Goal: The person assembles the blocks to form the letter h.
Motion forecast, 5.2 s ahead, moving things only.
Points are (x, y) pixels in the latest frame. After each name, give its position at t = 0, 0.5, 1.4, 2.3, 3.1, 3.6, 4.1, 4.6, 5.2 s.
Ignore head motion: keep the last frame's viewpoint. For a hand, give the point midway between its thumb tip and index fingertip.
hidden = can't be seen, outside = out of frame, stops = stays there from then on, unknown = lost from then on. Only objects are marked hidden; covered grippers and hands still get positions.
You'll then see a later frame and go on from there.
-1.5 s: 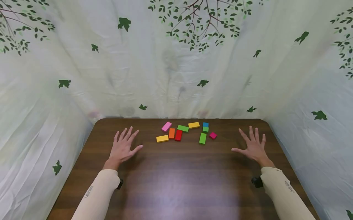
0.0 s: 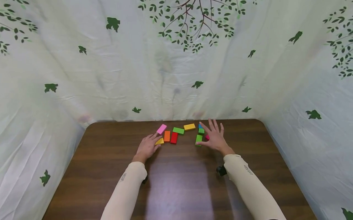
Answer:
yellow rectangular block: (159, 141) (160, 142) (156, 147) (150, 158) (143, 173) (143, 179) (143, 182) stops
left hand: (156, 141) (155, 142) (151, 147) (145, 157) (142, 170) (141, 176) (140, 179) stops
right hand: (193, 133) (190, 132) (184, 133) (175, 136) (169, 138) (167, 139) (167, 141) stops

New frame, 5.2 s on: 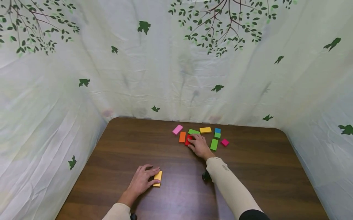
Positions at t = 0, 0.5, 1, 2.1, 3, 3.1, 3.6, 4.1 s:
red rectangular block: (189, 141) (188, 144) (185, 151) (170, 157) (164, 161) (163, 161) stops
right hand: (182, 142) (182, 146) (179, 153) (164, 159) (159, 160) (158, 160) stops

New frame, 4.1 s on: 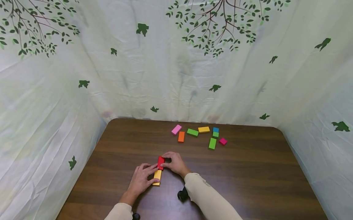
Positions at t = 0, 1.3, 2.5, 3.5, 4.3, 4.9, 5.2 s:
orange rectangular block: (181, 137) (181, 137) (181, 137) (180, 138) (168, 146) (162, 150) (162, 151)
right hand: (156, 161) (155, 160) (175, 143) (175, 139) (163, 148) (157, 151) (157, 151)

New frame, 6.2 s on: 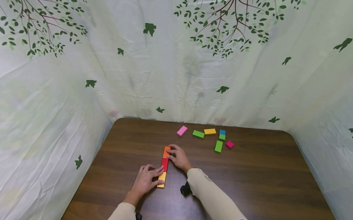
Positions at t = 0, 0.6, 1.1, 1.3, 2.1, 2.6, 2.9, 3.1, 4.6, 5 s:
light pink rectangular block: (182, 131) (182, 131) (182, 131) (182, 131) (181, 132) (174, 138) (172, 139) (172, 140) (169, 141) (169, 141)
right hand: (162, 153) (165, 150) (177, 138) (176, 132) (174, 135) (168, 139) (167, 140) (166, 140) (163, 142) (163, 142)

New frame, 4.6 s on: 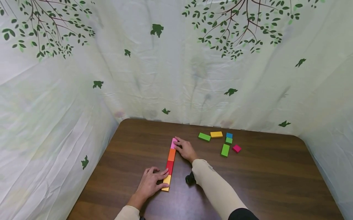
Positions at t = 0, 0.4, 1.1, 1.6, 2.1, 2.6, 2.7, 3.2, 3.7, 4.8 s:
green rectangular block: (205, 137) (205, 137) (204, 137) (203, 137) (203, 137) (203, 143) (204, 145) (206, 153) (205, 162) (199, 180)
right hand: (169, 144) (169, 144) (188, 137) (194, 137) (194, 138) (195, 143) (195, 144) (198, 152) (197, 161) (192, 179)

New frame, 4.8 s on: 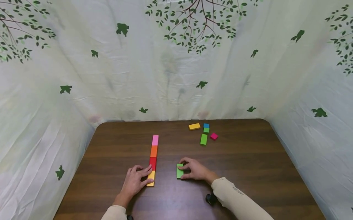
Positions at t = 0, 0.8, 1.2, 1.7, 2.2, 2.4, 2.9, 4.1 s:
green rectangular block: (204, 140) (204, 140) (204, 140) (204, 140) (204, 140) (204, 140) (203, 140) (183, 156)
right hand: (173, 172) (172, 178) (173, 180) (174, 175) (195, 145) (197, 141) (197, 142) (178, 159)

